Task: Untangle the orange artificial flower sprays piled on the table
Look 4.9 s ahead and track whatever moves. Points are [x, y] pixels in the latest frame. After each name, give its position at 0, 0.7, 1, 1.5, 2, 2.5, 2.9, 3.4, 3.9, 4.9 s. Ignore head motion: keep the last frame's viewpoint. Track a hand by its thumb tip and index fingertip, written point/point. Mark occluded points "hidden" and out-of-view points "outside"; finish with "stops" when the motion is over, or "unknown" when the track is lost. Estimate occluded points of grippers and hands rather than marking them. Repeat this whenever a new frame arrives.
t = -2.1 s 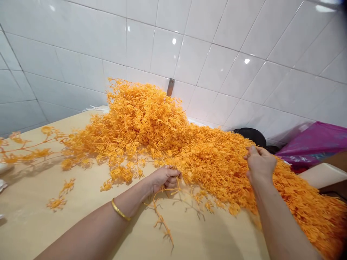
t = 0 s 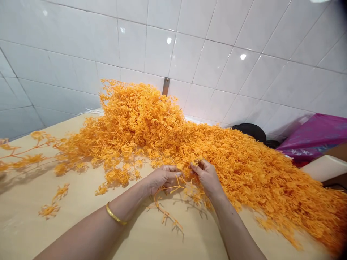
mostly bare orange flower stem: [173, 192] [175, 194] [176, 196] [177, 197] [175, 200] [169, 191] [172, 189] [169, 195] [162, 203] [164, 205]
left hand: [183, 174]/[179, 176] [183, 172]/[178, 175] [182, 175]/[179, 177] [184, 177]/[180, 179] [183, 175]/[179, 178] [172, 164]/[175, 163] [171, 161]/[176, 165] [176, 163]/[179, 170] [172, 158]/[170, 173] [179, 169]/[181, 169]
right hand: [191, 163]/[193, 165] [197, 153]/[198, 159] [232, 146]/[233, 156] [188, 159]/[188, 157] [226, 137]/[224, 141] [206, 228]/[198, 202] [194, 177]/[190, 167] [214, 164]/[212, 161] [199, 168]/[203, 168] [191, 168]/[196, 178]

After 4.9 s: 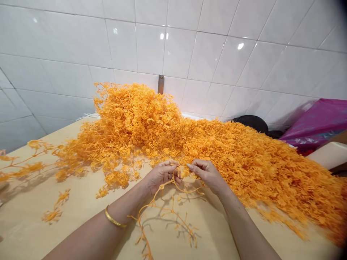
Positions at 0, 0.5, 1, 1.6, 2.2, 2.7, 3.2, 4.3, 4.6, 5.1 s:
mostly bare orange flower stem: [164, 204] [162, 215] [166, 209] [162, 209] [161, 209] [164, 209] [162, 208] [163, 208] stops
left hand: [177, 167]/[180, 167] [180, 175]/[179, 172] [179, 170]/[176, 169] [182, 168]/[176, 174] [176, 167]/[171, 170] [175, 165]/[175, 165] [177, 166]/[176, 169] [175, 166]/[176, 166] [173, 166]/[174, 166] [178, 168]/[177, 170]
right hand: [189, 165]/[195, 174] [192, 160]/[191, 165] [185, 162]/[186, 171] [196, 157]/[198, 169] [226, 150]/[219, 155] [182, 161]/[182, 168] [227, 150]/[222, 158] [211, 155]/[211, 155] [197, 160]/[193, 163] [190, 159]/[194, 169]

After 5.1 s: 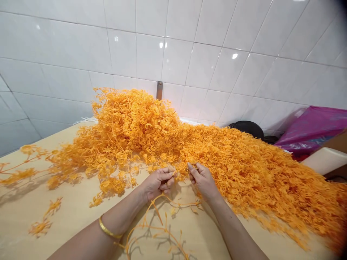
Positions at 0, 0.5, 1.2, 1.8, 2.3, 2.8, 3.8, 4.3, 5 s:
mostly bare orange flower stem: [162, 215] [162, 212] [163, 214] [159, 218] [173, 182] [163, 185] hidden hidden hidden
left hand: [175, 174]/[175, 177] [174, 173]/[174, 174] [177, 176]/[175, 179] [173, 165]/[176, 165] [181, 144]/[185, 151] [165, 188]/[173, 179] unknown

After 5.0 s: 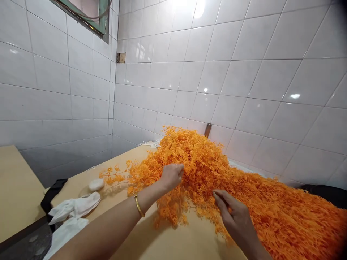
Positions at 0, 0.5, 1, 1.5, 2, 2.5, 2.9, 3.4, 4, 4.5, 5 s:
orange flower spray with blossoms: [173, 196] [172, 196] [174, 197] [175, 199] [178, 196] [181, 208] [183, 220] outside [298, 199] outside outside
left hand: [181, 171]/[181, 175] [178, 167]/[182, 167] [179, 164]/[176, 165] [180, 166]/[180, 171] [180, 165]/[178, 168] [188, 147]/[185, 153] [192, 168]/[195, 160] [188, 166]/[190, 158] [235, 200]/[231, 189] [245, 214]/[243, 205] [239, 221]/[235, 220]
right hand: [215, 199]/[210, 195] [184, 163]/[183, 168] [187, 171]/[185, 169] [191, 166]/[190, 173] [204, 173]/[203, 178] [206, 189]/[203, 190] [208, 224]/[208, 234] outside outside [251, 229]/[245, 238] [264, 216]/[257, 223]

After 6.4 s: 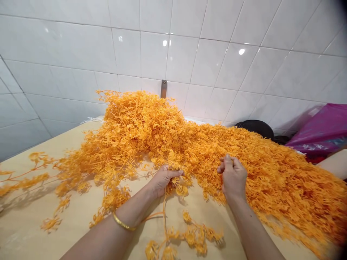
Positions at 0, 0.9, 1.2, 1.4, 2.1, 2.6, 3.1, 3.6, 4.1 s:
left hand: [185, 173]/[180, 171] [190, 178]/[188, 176] [188, 176]/[185, 173] [189, 175]/[185, 172] [180, 168]/[186, 175] [188, 172]/[190, 179] [186, 169]/[182, 176] [186, 166]/[187, 172] [188, 170]/[187, 181]

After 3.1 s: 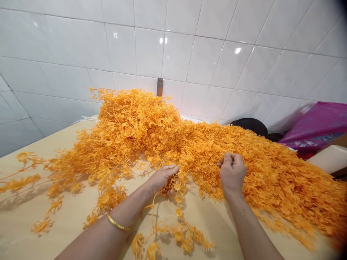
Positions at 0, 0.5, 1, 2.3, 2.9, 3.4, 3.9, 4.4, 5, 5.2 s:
orange flower spray with blossoms: [169, 214] [169, 216] [170, 216] [170, 214] [170, 214] [172, 216] [175, 218] stops
left hand: [181, 167]/[177, 174] [181, 164]/[183, 170] [183, 168]/[182, 179] [184, 167]/[185, 179] [186, 170]/[182, 180] [184, 169]/[180, 179] [186, 171]/[181, 179] [185, 169]/[185, 168] [184, 169]/[187, 170] [187, 171]/[187, 178]
right hand: [221, 153]/[218, 157] [179, 172]/[180, 170] [192, 162]/[193, 172] [186, 167]/[187, 177] [188, 164]/[191, 174] [216, 153]/[212, 152] [187, 167]/[187, 165] [192, 167]/[188, 162] [190, 167]/[193, 171] [192, 161]/[195, 168]

